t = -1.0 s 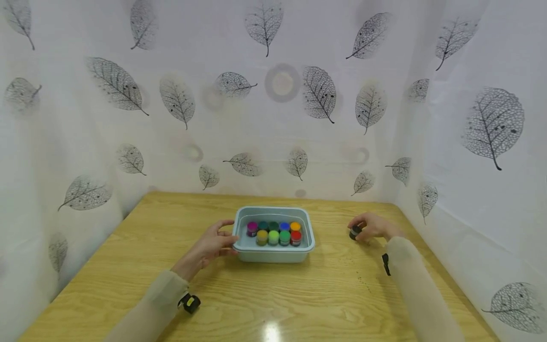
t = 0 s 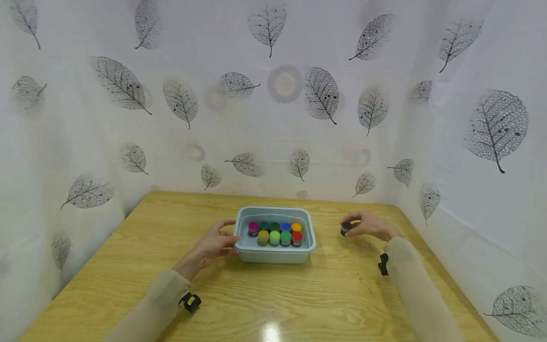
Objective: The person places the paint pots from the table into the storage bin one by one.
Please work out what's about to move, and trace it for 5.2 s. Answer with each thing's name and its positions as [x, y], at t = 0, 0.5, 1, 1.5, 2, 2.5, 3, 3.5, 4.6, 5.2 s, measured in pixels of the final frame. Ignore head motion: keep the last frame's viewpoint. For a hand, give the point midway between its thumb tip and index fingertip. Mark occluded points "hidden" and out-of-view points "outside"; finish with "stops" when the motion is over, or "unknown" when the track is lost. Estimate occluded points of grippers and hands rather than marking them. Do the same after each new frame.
black-lidded paint pot: [345, 229] [331, 224] [316, 221] [296, 225] [278, 232] [264, 237] [255, 238] stops
right hand: [344, 229] [329, 225] [313, 221] [292, 227] [274, 233] [261, 239] [251, 239] stops

